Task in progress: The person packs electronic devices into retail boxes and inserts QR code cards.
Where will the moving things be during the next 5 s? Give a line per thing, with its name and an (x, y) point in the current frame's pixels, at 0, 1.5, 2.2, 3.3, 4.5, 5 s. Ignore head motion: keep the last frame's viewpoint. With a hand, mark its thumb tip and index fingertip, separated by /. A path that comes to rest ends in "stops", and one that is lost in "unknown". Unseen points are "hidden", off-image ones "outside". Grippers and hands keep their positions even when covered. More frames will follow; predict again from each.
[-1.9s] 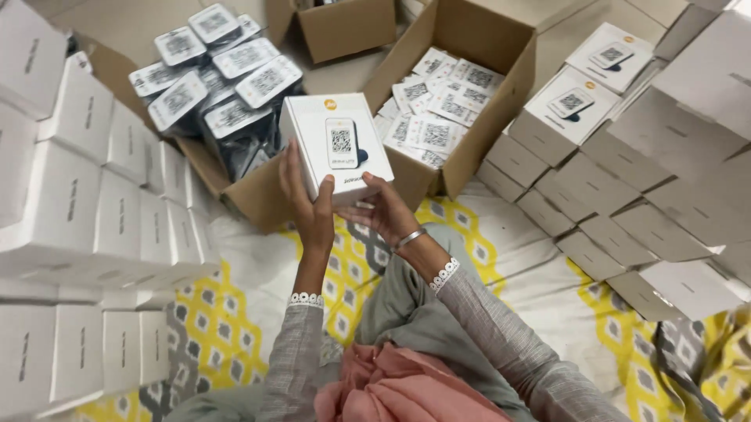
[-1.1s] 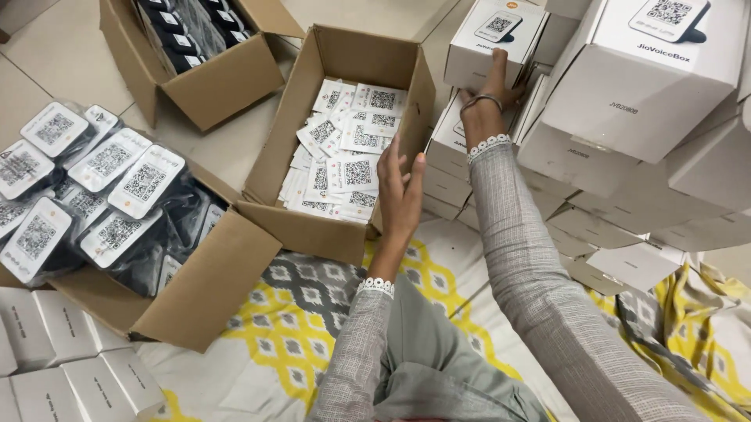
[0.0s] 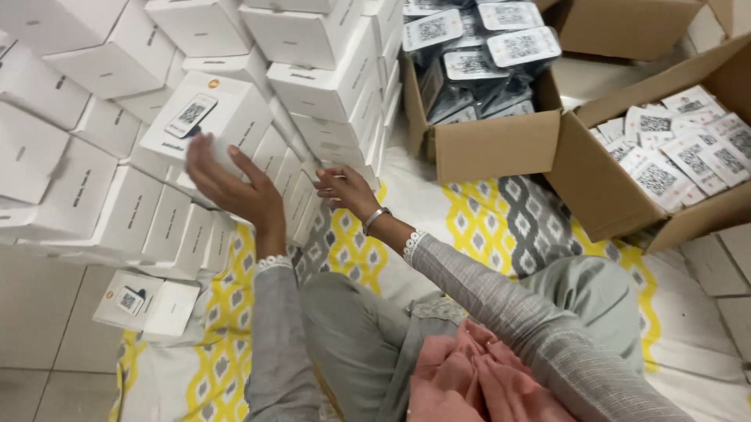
white JioVoiceBox retail box: (208, 121) (413, 180) (486, 211) (466, 218) (474, 215) (474, 215)
white JioVoiceBox retail box: hidden (408, 232) (394, 202) stops
white JioVoiceBox retail box: hidden (405, 246) (421, 228) stops
left hand: (229, 148)/(208, 137) (382, 193)/(384, 195) (486, 220)/(453, 195) (443, 226)/(458, 191) (492, 77)/(485, 73) (508, 52)/(494, 60)
right hand: (324, 171)/(326, 171) (447, 188)/(423, 188) (539, 222)/(498, 226) (476, 255)/(472, 228) (486, 137)/(495, 122) (482, 142)/(494, 127)

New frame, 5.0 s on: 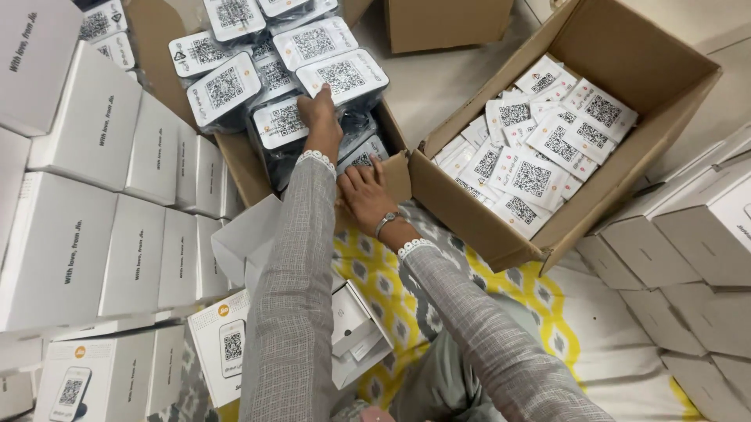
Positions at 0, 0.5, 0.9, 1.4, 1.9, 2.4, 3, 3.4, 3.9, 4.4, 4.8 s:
white JioVoiceBox retail box: (352, 332) (352, 332) (352, 332) (352, 332) (352, 332) (352, 332) (352, 332) (352, 332) (352, 332) (327, 320) (331, 331)
plastic-wrapped QR speaker device: (343, 79) (366, 231) (357, 343) (356, 330) (354, 334) (349, 323) (349, 323) (349, 323) (349, 323) hidden hidden
white QR code card: hidden hidden hidden hidden hidden hidden hidden (504, 133) (369, 324) (353, 329) (356, 331)
left hand: (329, 83)/(321, 93) (315, 196)/(334, 191) (331, 296)/(343, 293) (370, 344)/(347, 313) (347, 333)/(337, 299) (443, 225)/(450, 204) (507, 198)/(502, 160) (512, 216)/(500, 173) (354, 309)/(346, 302) (314, 306)/(300, 296) (277, 269)/(293, 252)
right hand: (336, 201)/(342, 179) (483, 202)/(472, 154) (381, 363)/(370, 324) (399, 324)/(369, 310) (390, 319)/(368, 318) (466, 216)/(457, 205) (493, 160)/(516, 138) (503, 146)/(507, 129) (365, 301)/(379, 267) (350, 309)/(342, 299) (352, 299)/(350, 285)

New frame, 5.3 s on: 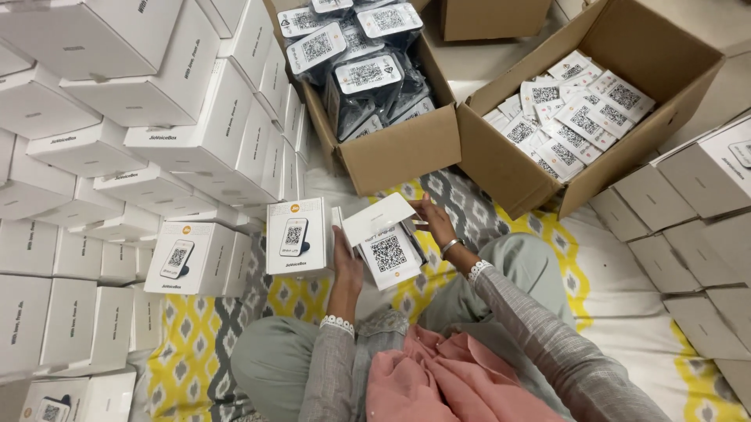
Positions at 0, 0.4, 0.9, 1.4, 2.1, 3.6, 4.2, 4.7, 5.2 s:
white JioVoiceBox retail box: (383, 240) (392, 244) (389, 249) (387, 212) (389, 202) (390, 210) (390, 214) (389, 225) (377, 226)
left hand: (334, 230)/(351, 223) (358, 232)/(352, 226) (362, 243)/(365, 243) (359, 186)/(346, 192) (352, 169)/(356, 192) (352, 183)/(358, 187) (353, 196)/(364, 199) (369, 242)/(375, 216) (360, 225)/(349, 208)
right hand: (427, 194)/(408, 204) (419, 197)/(402, 209) (401, 231)/(407, 230) (405, 187)/(412, 179) (391, 216)/(383, 194) (431, 174)/(419, 182) (421, 177)/(416, 180) (409, 229)/(409, 225) (375, 217)/(379, 193)

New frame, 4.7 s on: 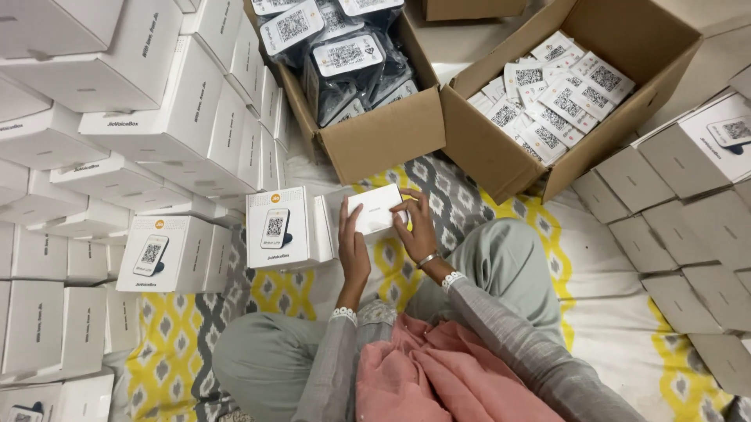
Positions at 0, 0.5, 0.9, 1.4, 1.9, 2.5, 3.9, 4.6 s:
white JioVoiceBox retail box: (375, 212) (364, 213) (388, 215) (720, 75) outside (745, 105) stops
white JioVoiceBox retail box: (280, 227) (280, 227) (280, 227) (280, 227) (280, 227) (280, 227) (401, 203) (377, 200)
left hand: (356, 230)/(362, 203) (346, 213)/(335, 196) (365, 200)/(382, 204) (641, 84)/(645, 57) (718, 84)/(729, 69) (523, 120)/(518, 106) (383, 215)/(373, 215) (381, 254)/(358, 198)
right hand: (396, 216)/(395, 211) (361, 204)/(364, 179) (378, 228)/(388, 193) (626, 118)/(677, 93) (723, 109)/(747, 87) (551, 144)/(557, 123) (424, 207)/(423, 224) (414, 207)/(412, 210)

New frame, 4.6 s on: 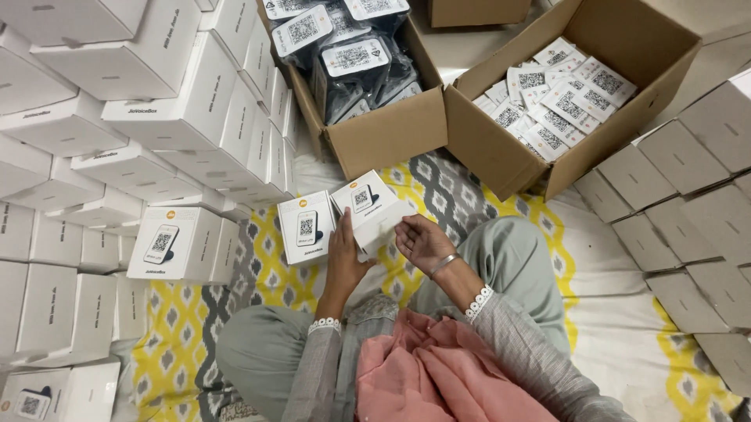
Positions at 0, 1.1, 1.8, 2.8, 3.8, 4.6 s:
plastic-wrapped QR speaker device: (354, 57) (354, 57) (354, 57) (346, 70) (387, 220) (383, 230)
left hand: (375, 265)/(352, 209) (308, 163)/(306, 155) (353, 187)/(334, 165) (335, 74)/(339, 86) (368, 202)/(382, 201) (385, 264)/(369, 229)
right hand: (408, 219)/(406, 221) (390, 271)/(377, 244) (379, 233)/(363, 218) (383, 129)/(385, 107) (440, 190)/(410, 168) (399, 252)/(393, 211)

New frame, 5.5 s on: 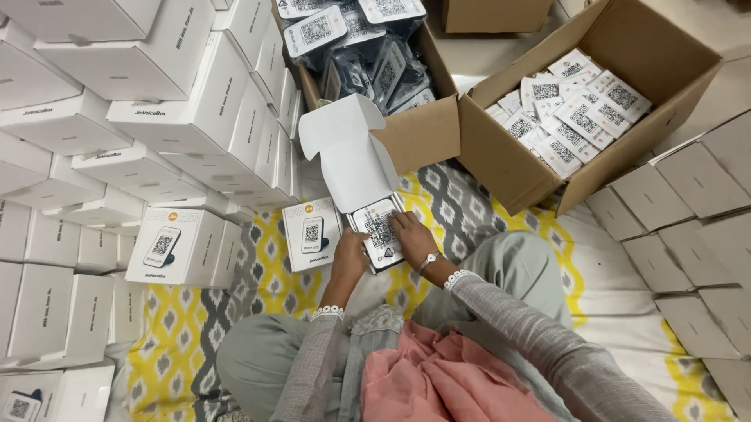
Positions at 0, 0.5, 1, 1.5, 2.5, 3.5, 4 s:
plastic-wrapped QR speaker device: (380, 232) (379, 228) (379, 216) (378, 219) (393, 224) (393, 224) hidden
white QR code card: hidden hidden hidden hidden (523, 132) (462, 186) (385, 223)
left hand: (365, 255)/(368, 235) (382, 252)/(381, 247) (386, 255)/(383, 246) (381, 249)/(381, 236) (524, 166)/(511, 167) (441, 192)/(438, 189) (377, 238)/(363, 222)
right hand: (404, 239)/(390, 219) (399, 238)/(390, 217) (388, 242)/(390, 221) (389, 236)/(389, 222) (523, 149)/(506, 138) (484, 156)/(492, 141) (391, 255)/(379, 225)

